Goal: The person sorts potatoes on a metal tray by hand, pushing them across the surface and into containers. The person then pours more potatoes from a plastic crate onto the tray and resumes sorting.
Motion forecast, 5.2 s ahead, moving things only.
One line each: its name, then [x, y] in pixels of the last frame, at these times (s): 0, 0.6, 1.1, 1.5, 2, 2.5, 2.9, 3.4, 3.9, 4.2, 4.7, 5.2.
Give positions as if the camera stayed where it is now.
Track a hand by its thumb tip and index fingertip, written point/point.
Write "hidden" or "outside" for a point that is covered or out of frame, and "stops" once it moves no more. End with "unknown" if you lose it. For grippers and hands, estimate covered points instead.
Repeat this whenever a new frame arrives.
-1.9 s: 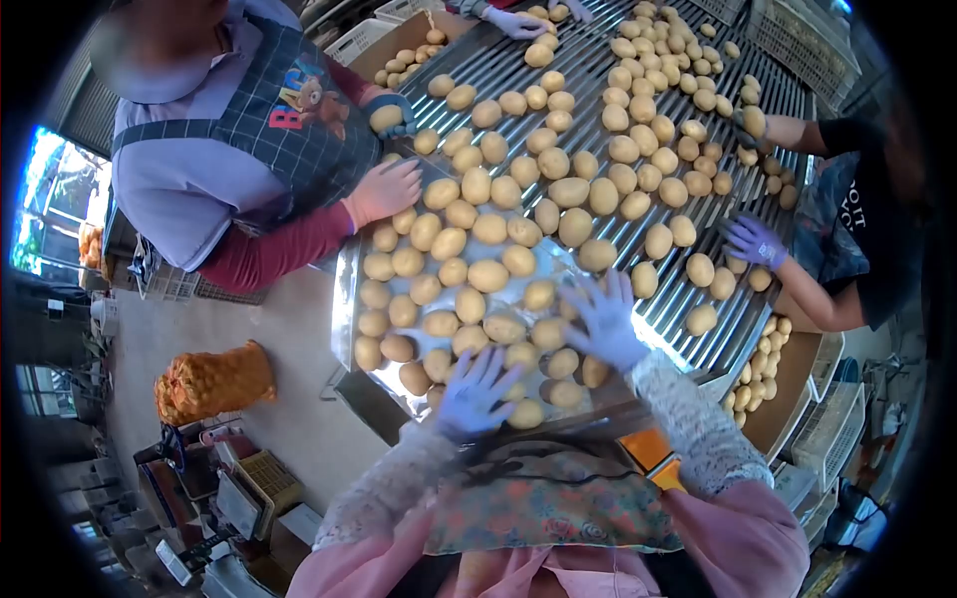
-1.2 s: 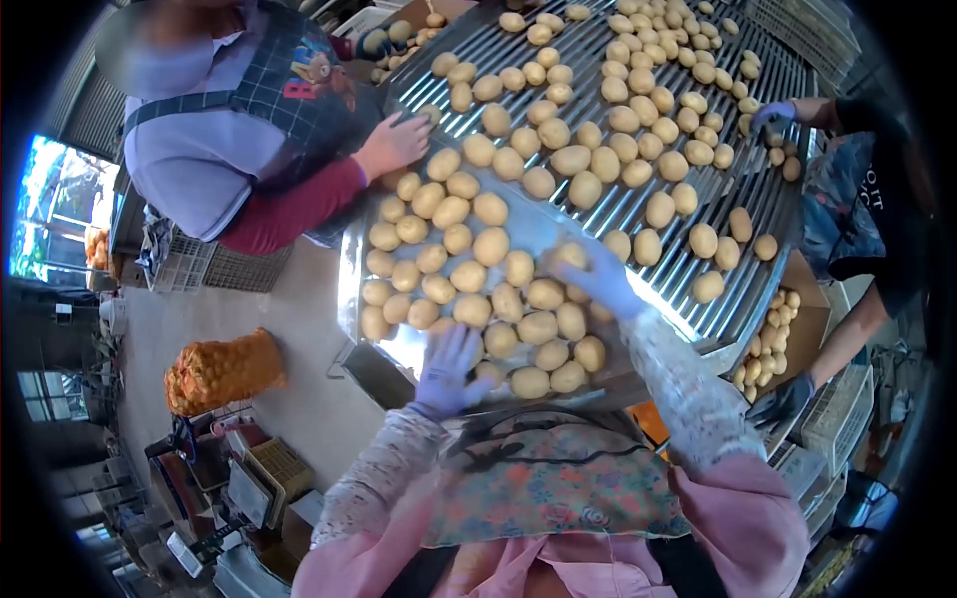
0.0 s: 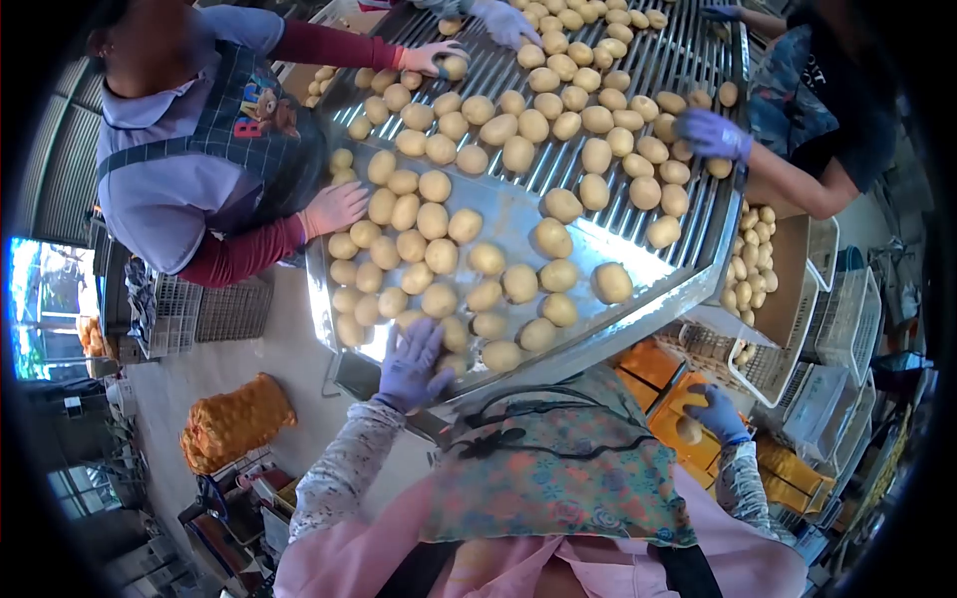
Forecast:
round yellow potato: hidden [632, 327] [594, 309] hidden hidden hidden hidden hidden hidden hidden hidden hidden
yellow potato: hidden hidden hidden hidden hidden hidden hidden hidden [590, 255] [790, 244] hidden hidden
left hand: [454, 367]/[440, 323] [489, 342]/[487, 307] [563, 316]/[567, 301] [425, 295]/[402, 271] [465, 352]/[434, 320] [448, 254]/[414, 233] [456, 355]/[435, 319] [516, 230]/[494, 197] [584, 268]/[561, 230] [469, 364]/[461, 319] [480, 359]/[471, 320] [507, 301]/[489, 265]
right hand: [679, 403]/[673, 389] [623, 353]/[620, 322] [582, 333]/[592, 282] [767, 269]/[768, 259] [502, 355]/[490, 330] [736, 248]/[756, 223] [534, 318]/[520, 277] [593, 247]/[591, 213] [599, 268]/[591, 248] [782, 243]/[784, 233] [554, 309]/[558, 266] [583, 190]/[584, 158]

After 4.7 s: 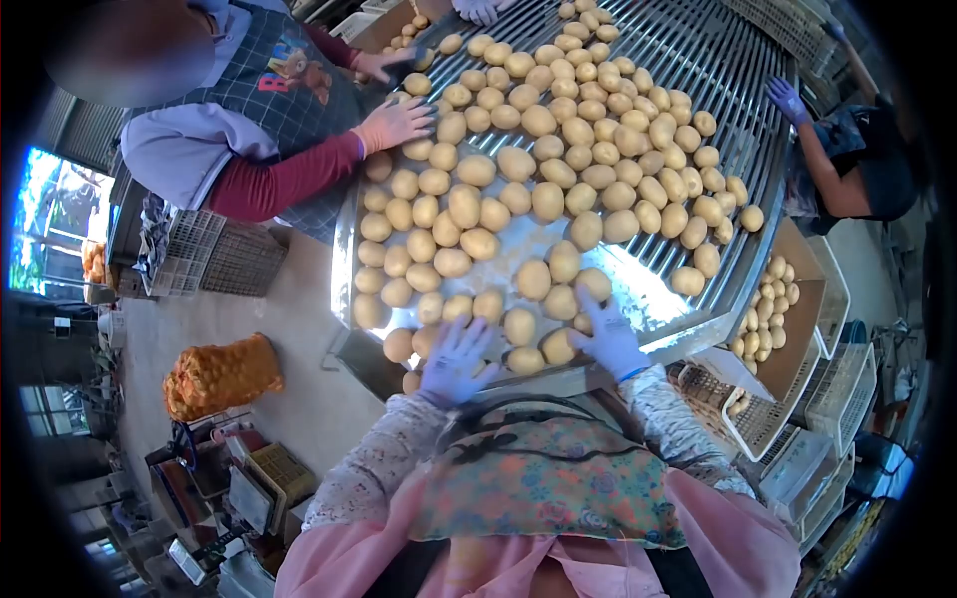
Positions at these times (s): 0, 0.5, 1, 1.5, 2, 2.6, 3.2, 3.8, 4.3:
brownish potato: hidden hidden hidden hidden hidden [655, 302] [597, 312] [668, 328] hidden
left hand: [494, 364]/[492, 324] [532, 312]/[522, 273] [514, 292]/[487, 257] [418, 326]/[399, 292] [522, 256]/[512, 224] [613, 329]/[618, 282] [509, 349]/[499, 309] [433, 324]/[429, 300] [491, 354]/[477, 308]
right hand: [575, 328]/[586, 287] [625, 218]/[631, 188] [569, 305]/[564, 266] [491, 374]/[471, 346] [582, 237]/[588, 200] [672, 285]/[671, 264] [596, 318]/[587, 295] [647, 352]/[646, 317] [592, 353]/[588, 309]

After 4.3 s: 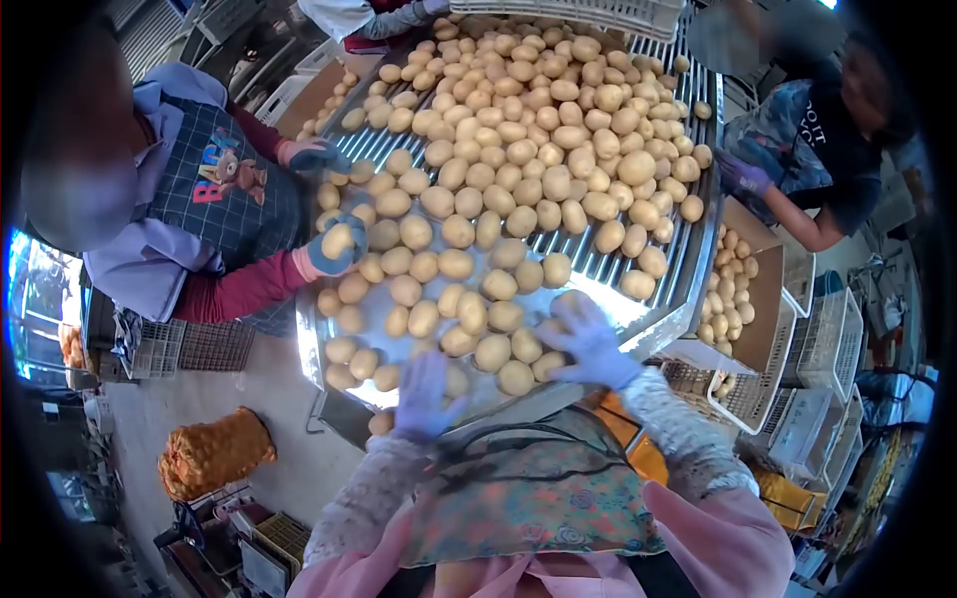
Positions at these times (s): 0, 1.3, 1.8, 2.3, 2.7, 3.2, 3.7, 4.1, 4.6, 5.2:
left hand: [458, 393]/[437, 354] [434, 387]/[415, 356] [503, 299]/[473, 266] [451, 392]/[427, 353] [524, 343]/[512, 311] [533, 354]/[517, 314] [494, 359]/[473, 320] [396, 403]/[365, 376] [464, 329]/[418, 309] [529, 280]/[516, 260]
right hand: [555, 374]/[541, 335] [491, 370]/[481, 332] [621, 215]/[640, 187] [534, 367]/[520, 342] [597, 278]/[598, 263] [651, 261]/[646, 232] [642, 353]/[644, 316] [474, 412]/[453, 381] [532, 304]/[530, 281] [690, 299]/[702, 284]

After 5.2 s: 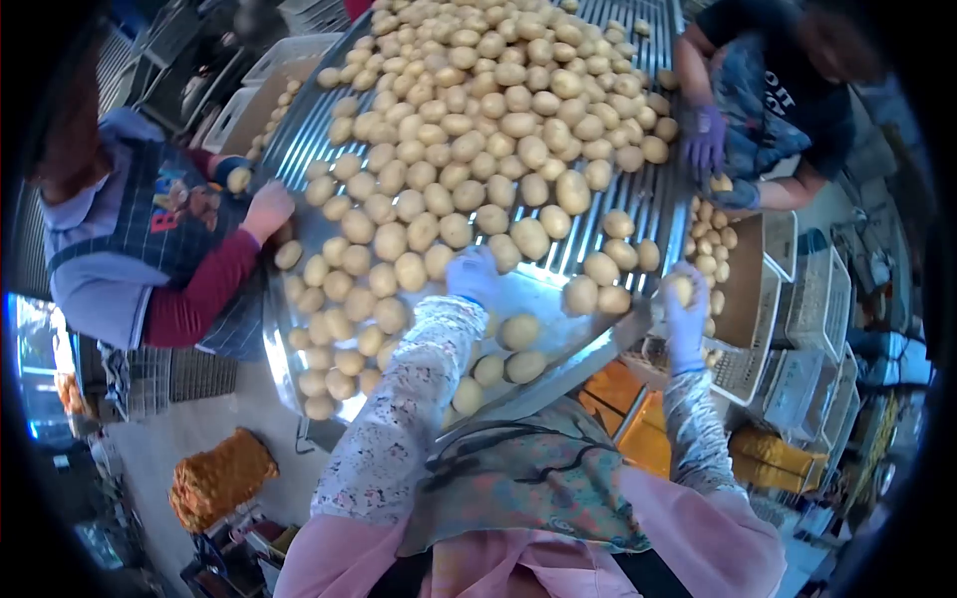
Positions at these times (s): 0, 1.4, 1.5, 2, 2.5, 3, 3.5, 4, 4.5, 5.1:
left hand: [491, 277]/[477, 257] [399, 376]/[364, 355] [416, 375]/[376, 349] [494, 356]/[473, 317] [448, 319]/[468, 289] [434, 432]/[431, 400] [437, 405]/[427, 378] [448, 399]/[423, 362] [437, 366]/[410, 343] [446, 364]/[407, 342]
right hand: [663, 285]/[676, 268] [454, 411]/[425, 393] [471, 407]/[450, 394] [467, 288]/[461, 246] [452, 414]/[454, 404] [538, 318]/[533, 307] [573, 276]/[567, 235] [549, 362]/[534, 328] [465, 428]/[449, 419] [530, 276]/[526, 251]

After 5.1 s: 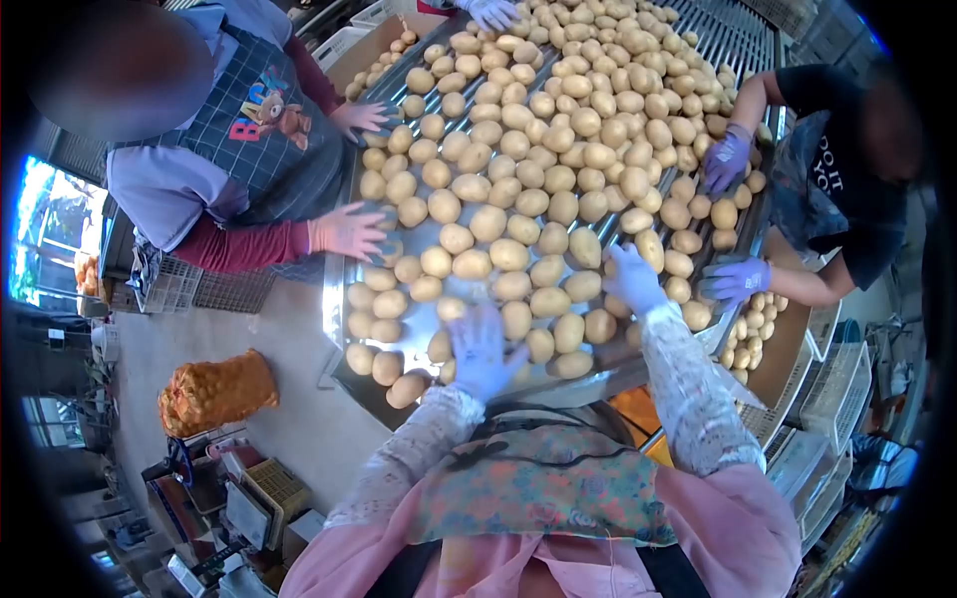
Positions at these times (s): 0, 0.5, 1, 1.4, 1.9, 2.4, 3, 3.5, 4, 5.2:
yellow potato: hidden hidden hidden [498, 219] [678, 402] hidden hidden hidden hidden hidden
yellow potato: hidden hidden hidden hidden hidden hidden hidden [559, 367] [784, 348] hidden
left hand: [503, 339]/[472, 307] [521, 303]/[502, 267] [442, 339]/[417, 316] [438, 376]/[415, 345] [478, 276]/[453, 245] [431, 404]/[430, 371] [439, 327]/[416, 293] [501, 305]/[478, 276] [442, 365]/[431, 327] [551, 317]/[537, 281]
right hand: [605, 278]/[607, 253] [678, 329]/[692, 291] [458, 352]/[452, 328] [499, 233]/[491, 206] [673, 421]/[670, 394] [548, 365]/[542, 326] [662, 268]/[668, 244] [565, 364]/[561, 336] [775, 344]/[788, 331] [619, 327]/[629, 292]

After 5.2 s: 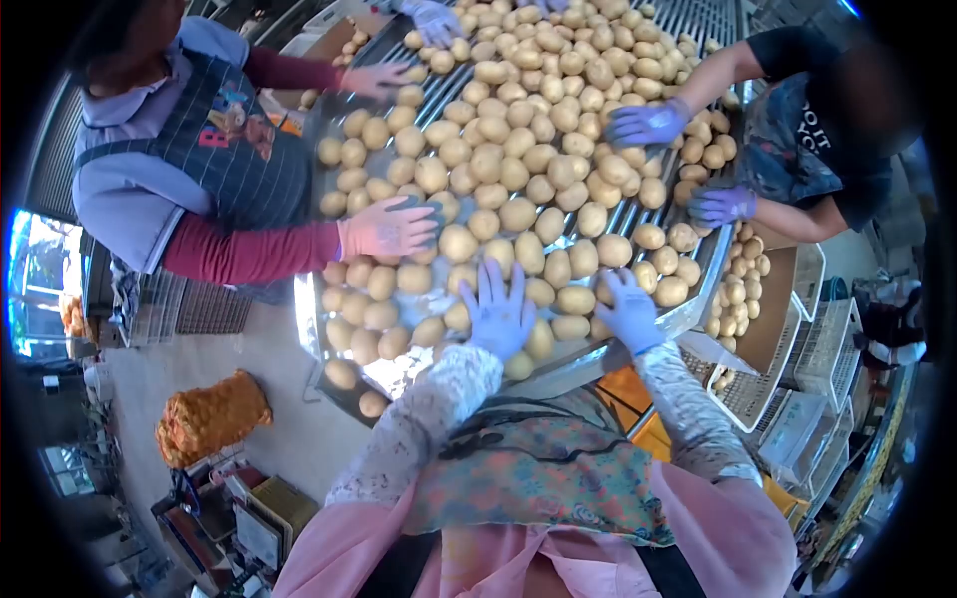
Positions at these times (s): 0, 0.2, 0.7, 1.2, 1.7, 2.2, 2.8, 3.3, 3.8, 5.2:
left hand: [525, 305]/[507, 269] [476, 375]/[476, 338] [489, 325]/[476, 288] [446, 355]/[432, 323] [541, 328]/[537, 285] [435, 330]/[408, 297] [411, 367]/[382, 336] [519, 279]/[498, 240] [466, 364]/[439, 318] [446, 346]/[420, 316]
right hand: [597, 307]/[604, 271] [605, 309]/[621, 281] [610, 347]/[613, 301] [483, 375]/[465, 355] [629, 271]/[657, 231] [678, 404]/[673, 378] [489, 386]/[471, 362] [612, 283]/[617, 252] [685, 275]/[689, 246] [482, 385]/[468, 362]

